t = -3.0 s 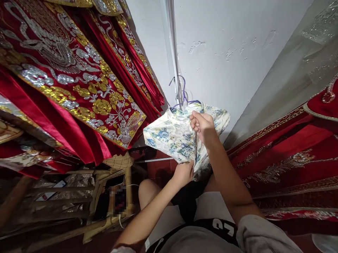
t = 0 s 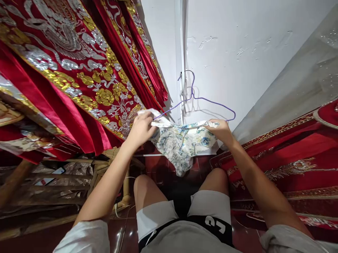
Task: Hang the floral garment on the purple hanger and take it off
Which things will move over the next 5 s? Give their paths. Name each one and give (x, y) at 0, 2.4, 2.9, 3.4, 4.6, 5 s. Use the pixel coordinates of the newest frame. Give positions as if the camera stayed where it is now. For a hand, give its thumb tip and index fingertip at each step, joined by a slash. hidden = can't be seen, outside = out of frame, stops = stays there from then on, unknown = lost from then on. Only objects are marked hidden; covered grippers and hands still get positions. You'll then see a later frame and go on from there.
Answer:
white floral garment: (182, 143) (172, 142) (167, 142) (173, 137) (172, 129) (183, 139)
purple wire hanger: (193, 109) hidden (180, 106) stops
right hand: (204, 127)/(207, 130) (183, 160)/(186, 168) (178, 160)/(180, 168) (181, 159)/(186, 168) (182, 138)/(183, 145) (184, 149)/(185, 158)

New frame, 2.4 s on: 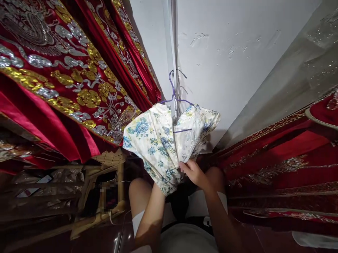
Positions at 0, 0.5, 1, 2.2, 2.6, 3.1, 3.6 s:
white floral garment: (166, 144) (161, 144) (167, 139) (165, 130) (177, 140) (182, 161) (174, 149)
right hand: (178, 162)/(181, 170) (173, 162)/(175, 170) (176, 161)/(182, 170) (176, 139)/(178, 147) (178, 150)/(181, 160) (176, 155)/(173, 152) (191, 125)/(189, 126)

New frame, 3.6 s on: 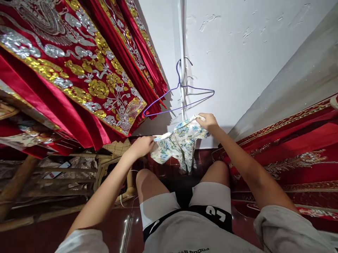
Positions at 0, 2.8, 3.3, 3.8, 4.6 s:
white floral garment: (180, 142) (181, 136) (151, 161) (175, 127) (177, 132)
purple wire hanger: (180, 96) (152, 94) (151, 134) (200, 88) (182, 99)
left hand: (157, 143)/(155, 147) (157, 96)/(156, 104) (175, 94)/(182, 108) (160, 109)/(171, 112) (172, 149)/(167, 142)
right hand: (197, 119)/(195, 120) (198, 145)/(177, 129) (184, 136)/(187, 106) (214, 113)/(225, 88) (183, 149)/(185, 157)

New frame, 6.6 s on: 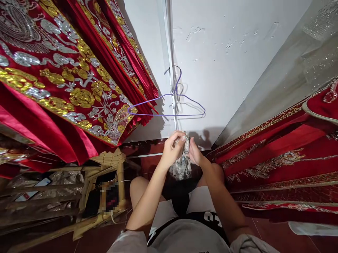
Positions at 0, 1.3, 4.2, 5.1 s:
white floral garment: (182, 159) (179, 140) (166, 139) (180, 139)
purple wire hanger: (172, 104) (185, 108) (172, 106) (172, 106)
left hand: (183, 137)/(183, 138) (152, 125)/(148, 125) (161, 161)/(159, 159) (174, 138)/(175, 132)
right hand: (188, 138)/(174, 144) (199, 130)/(195, 128) (175, 159)/(177, 167) (174, 106)/(177, 116)

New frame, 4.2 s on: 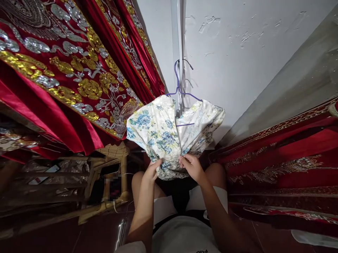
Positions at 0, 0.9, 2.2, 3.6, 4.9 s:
white floral garment: (170, 136) (185, 136) (190, 136) (178, 143) (187, 136)
left hand: (165, 157)/(162, 155) (179, 135)/(181, 129) (172, 144)/(174, 145) (182, 150)/(176, 141) (148, 105)/(149, 105)
right hand: (179, 156)/(180, 165) (182, 102)/(183, 112) (175, 142)/(175, 145) (174, 125)/(169, 118) (220, 114)/(221, 115)

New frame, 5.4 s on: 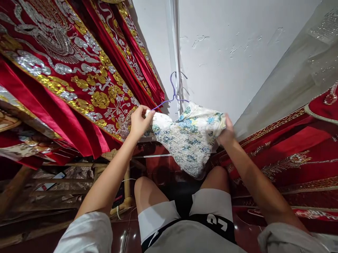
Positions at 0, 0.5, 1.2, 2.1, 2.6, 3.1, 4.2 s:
white floral garment: (189, 137) (170, 138) (175, 140) (171, 138) (169, 133) (183, 134) (183, 131)
purple wire hanger: (174, 105) (138, 105) (198, 108) (179, 107) stops
left hand: (154, 112)/(151, 112) (148, 98)/(147, 103) (155, 129)/(162, 128) (171, 163)/(166, 154) (176, 160)/(167, 154) (185, 155)/(185, 158) (147, 133)/(147, 138)

